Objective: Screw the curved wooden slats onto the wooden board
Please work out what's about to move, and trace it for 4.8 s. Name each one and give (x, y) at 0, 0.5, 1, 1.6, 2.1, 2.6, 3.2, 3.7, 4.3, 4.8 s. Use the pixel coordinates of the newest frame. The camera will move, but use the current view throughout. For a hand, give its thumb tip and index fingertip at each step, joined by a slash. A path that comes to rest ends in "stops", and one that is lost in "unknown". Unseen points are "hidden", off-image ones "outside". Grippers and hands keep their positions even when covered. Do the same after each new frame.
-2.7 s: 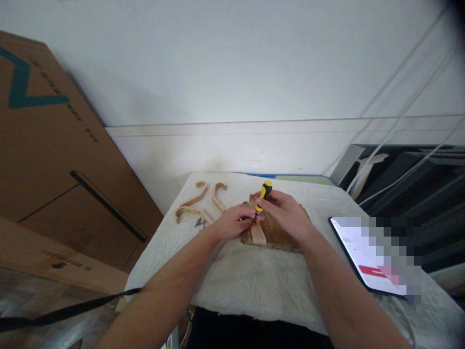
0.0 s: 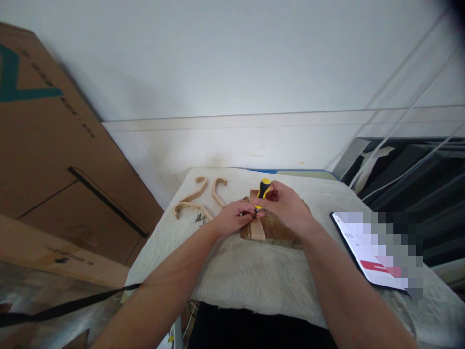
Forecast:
yellow and black screwdriver: (262, 196) (261, 193) (263, 194) (264, 194) (263, 195) (265, 197) (259, 192) (265, 197) (280, 185) (224, 183)
left hand: (252, 217)/(262, 219) (253, 217)/(259, 221) (253, 217)/(262, 219) (252, 216)/(258, 221) (252, 217)/(261, 219) (253, 217)/(259, 221) (252, 217)/(256, 221) (253, 217)/(261, 218) (234, 194)/(240, 188) (174, 181)/(181, 176)
right hand: (253, 200)/(260, 198) (253, 197)/(258, 194) (257, 196)/(256, 196) (257, 194)/(257, 196) (258, 197)/(260, 199) (255, 196)/(261, 198) (253, 197)/(266, 206) (256, 192)/(267, 197) (276, 181)/(279, 181) (213, 180)/(222, 176)

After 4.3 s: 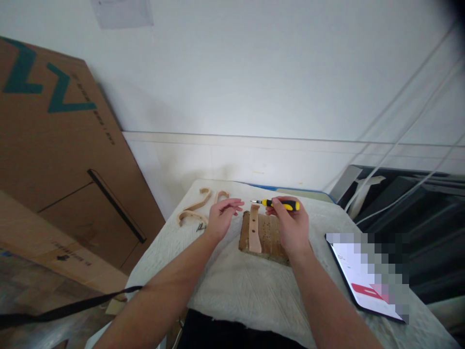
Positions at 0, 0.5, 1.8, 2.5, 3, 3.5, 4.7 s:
yellow and black screwdriver: (277, 204) (230, 198) (287, 203) (300, 208) (300, 210) (302, 209) (308, 208)
curved wooden slat: (196, 215) (196, 215) (238, 215) (267, 229) stops
left hand: (235, 207)/(241, 202) (185, 192)/(190, 187) (215, 192)/(219, 191) (276, 207)/(275, 208) (270, 208)/(271, 210) stops
right hand: (274, 199)/(276, 200) (221, 195)/(228, 193) (277, 201)/(285, 196) (294, 203)/(294, 202) (291, 206)/(291, 204) (293, 205)/(292, 204) (303, 201)/(304, 204)

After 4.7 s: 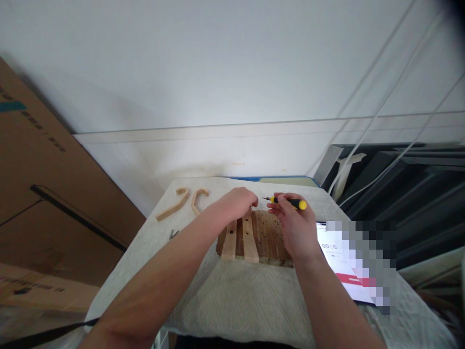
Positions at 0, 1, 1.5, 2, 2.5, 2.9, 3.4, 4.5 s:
yellow and black screwdriver: (286, 202) (227, 226) (164, 251) (161, 245) (278, 198) (273, 202) (272, 201) (264, 202)
small dark screw: hidden (147, 269) (162, 264) (202, 236) (246, 206) (248, 208) (246, 206) (248, 218)
left hand: (249, 206)/(256, 206) (157, 200)/(162, 201) (171, 267)/(173, 257) (186, 216)/(194, 213) (246, 210)/(247, 212) (247, 216)/(249, 218) stops
right hand: (280, 195)/(282, 198) (219, 227)/(225, 222) (153, 253)/(161, 249) (150, 249)/(155, 241) (285, 183)/(280, 188) (268, 193)/(272, 195) (263, 196)/(269, 195) (255, 202)/(257, 198)

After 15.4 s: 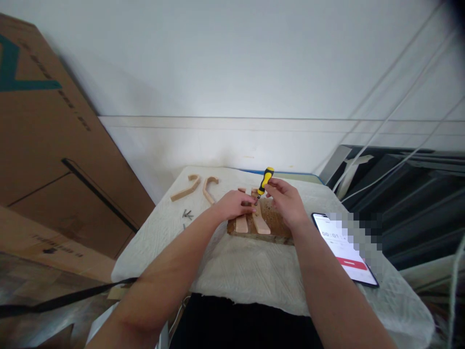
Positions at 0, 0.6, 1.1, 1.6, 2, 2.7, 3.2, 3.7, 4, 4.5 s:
right hand: (265, 185)/(264, 182) (263, 187)/(260, 184) (255, 189)/(258, 186) (263, 186)/(262, 185) (266, 184)/(266, 179) (265, 185)/(265, 183) stops

